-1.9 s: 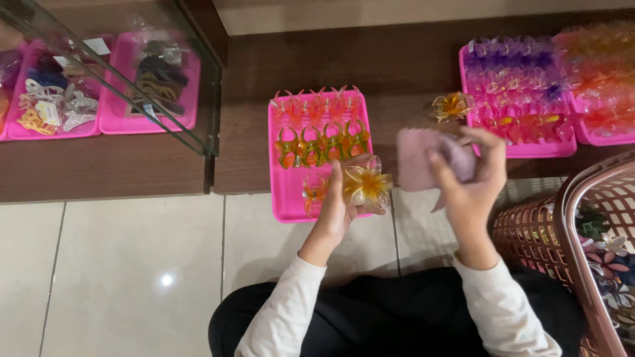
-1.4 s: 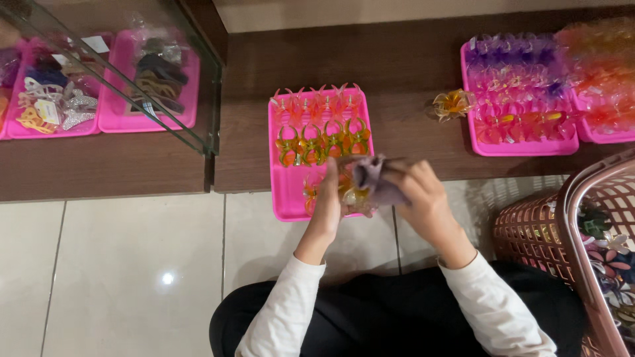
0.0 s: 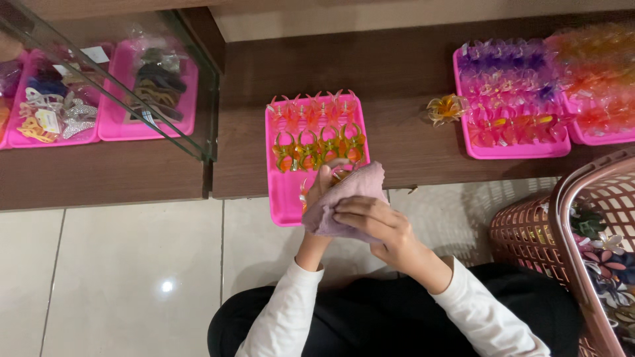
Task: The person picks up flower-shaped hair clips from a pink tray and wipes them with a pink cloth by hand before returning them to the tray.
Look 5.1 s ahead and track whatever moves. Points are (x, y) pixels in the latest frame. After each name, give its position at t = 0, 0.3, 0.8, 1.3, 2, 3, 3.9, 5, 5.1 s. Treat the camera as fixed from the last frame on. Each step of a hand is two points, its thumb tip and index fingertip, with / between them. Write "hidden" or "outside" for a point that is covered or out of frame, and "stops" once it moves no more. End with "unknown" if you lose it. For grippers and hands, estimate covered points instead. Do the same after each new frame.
pink cloth: (345, 201) (367, 187) (375, 206) (388, 162) (404, 167) (366, 189) (353, 202) (388, 183) (387, 183)
yellow translucent flower hair clip: (339, 177) (337, 181) (337, 181) (351, 193) (369, 180) (343, 189) (324, 178) (285, 194) (284, 195)
left hand: (329, 171)/(347, 164) (310, 164)/(340, 156) (296, 161)/(330, 150) (321, 171)/(334, 160) (335, 167)/(342, 166) (336, 156)/(338, 146) (304, 157)/(327, 155) (281, 175)/(276, 184) (278, 176)/(273, 186)
right hand: (370, 220)/(336, 218) (388, 190)/(363, 197) (399, 204)/(374, 194) (401, 173)/(391, 165) (376, 185)/(399, 152) (362, 208)/(357, 197) (353, 223)/(349, 207) (405, 175)/(402, 181) (404, 171)/(404, 179)

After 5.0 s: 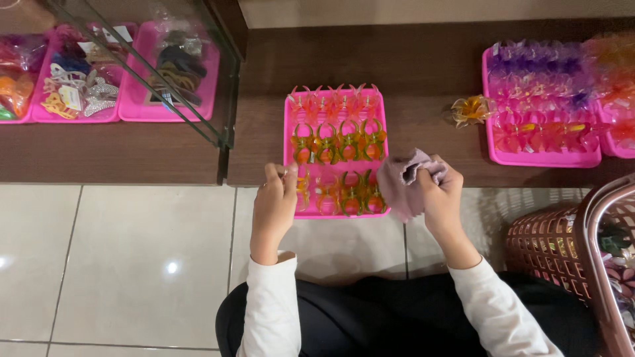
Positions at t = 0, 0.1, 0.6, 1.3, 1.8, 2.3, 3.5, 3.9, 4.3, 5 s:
pink cloth: (405, 182) (404, 183) (404, 180) (463, 126) (468, 130) (447, 220) (404, 186) (383, 209) (387, 207) (397, 205)
yellow translucent flower hair clip: (470, 110) (470, 110) (470, 110) (472, 107) (448, 125) (408, 205) (388, 210) (370, 179) (368, 179) (370, 189)
left hand: (298, 167)/(291, 176) (295, 168)/(288, 178) (296, 182)/(292, 185) (304, 165)/(297, 163) (363, 171)/(361, 165) (401, 175)/(423, 188) (372, 176)/(388, 182) (360, 169)/(388, 182) (358, 166)/(382, 176) (356, 155)/(375, 177)
right hand: (423, 175)/(420, 182) (422, 172)/(423, 179) (417, 171)/(416, 176) (447, 137)/(486, 105) (457, 144)/(461, 117) (419, 224)/(420, 185) (416, 200)/(408, 176) (383, 224)/(378, 209) (378, 218)/(371, 213) (402, 214)/(391, 208)

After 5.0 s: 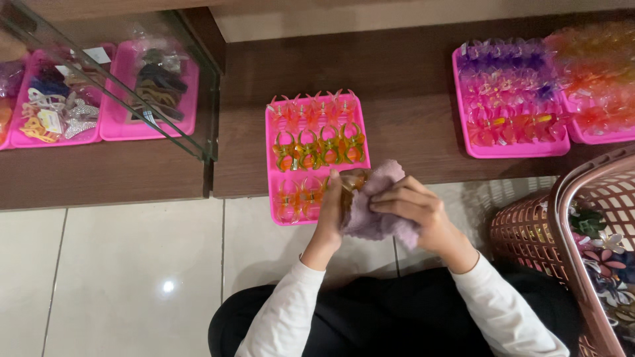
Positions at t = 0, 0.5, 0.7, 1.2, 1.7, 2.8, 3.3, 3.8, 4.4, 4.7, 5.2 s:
pink cloth: (377, 204) (363, 205) (371, 198) (364, 216) (390, 172) (425, 164) (390, 193) (407, 178) (402, 202) (413, 172) (392, 185)
yellow translucent flower hair clip: (350, 190) (341, 179) (346, 182) (325, 182) (357, 207) (364, 190) (358, 205) (357, 198) (362, 211) (348, 183) (329, 166)
left hand: (335, 159)/(357, 179) (319, 166)/(355, 170) (328, 169)/(358, 172) (290, 165)/(321, 155) (334, 175)/(365, 178) (354, 176)/(354, 176) (348, 177)/(347, 188) (341, 172)/(348, 180) (353, 180)/(352, 189) (332, 167)/(326, 173) (316, 155)/(310, 137)
right hand: (382, 212)/(372, 207) (369, 210)/(365, 200) (374, 204)/(369, 192) (382, 210)/(363, 205) (392, 181)/(387, 164) (419, 158)/(429, 147) (382, 205)/(381, 197) (398, 181)/(398, 175) (392, 202)/(405, 208) (417, 179)/(415, 167) (388, 189)/(377, 180)

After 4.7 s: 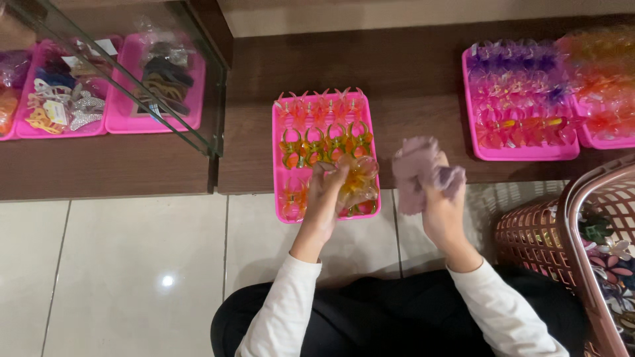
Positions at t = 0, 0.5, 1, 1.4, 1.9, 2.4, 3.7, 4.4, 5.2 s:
pink cloth: (421, 173) (400, 185) (370, 199) (371, 207) (366, 206) (404, 207) (425, 174) (434, 149) (434, 149)
yellow translucent flower hair clip: (355, 181) (337, 164) (342, 174) (349, 184) (344, 170) (340, 168) (383, 160) (345, 158) (331, 175)
left hand: (340, 165)/(333, 171) (325, 153)/(318, 135) (332, 165)/(334, 156) (341, 172)/(342, 163) (329, 163)/(328, 166) (325, 165)/(323, 160) (366, 176)/(350, 146) (338, 169)/(323, 148) (307, 170)/(304, 178)
right hand: (424, 179)/(423, 168) (397, 188)/(386, 179) (363, 214)/(358, 197) (371, 206)/(373, 218) (374, 217)/(366, 201) (412, 206)/(393, 193) (392, 161)/(405, 155) (394, 157)/(413, 120) (333, 162)/(335, 162)

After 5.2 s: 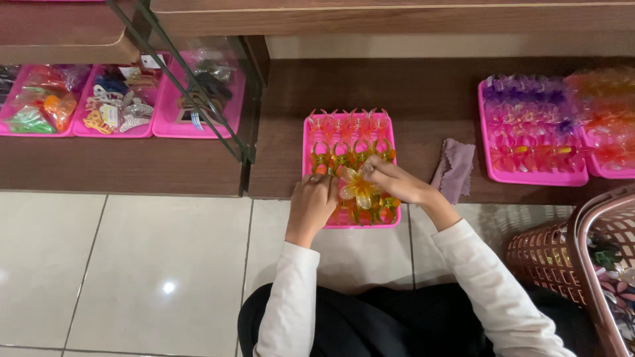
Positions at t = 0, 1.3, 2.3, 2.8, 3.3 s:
yellow translucent flower hair clip: (359, 186) (375, 191) (353, 182) (349, 184) (347, 185)
left hand: (337, 181)/(333, 188) (345, 188)/(347, 189) (335, 194)/(338, 185) (334, 192)/(339, 173) (335, 193)/(339, 170)
right hand: (363, 174)/(363, 175) (377, 175)/(371, 174) (363, 187)/(355, 161) (363, 190)/(357, 168) (362, 187)/(356, 167)

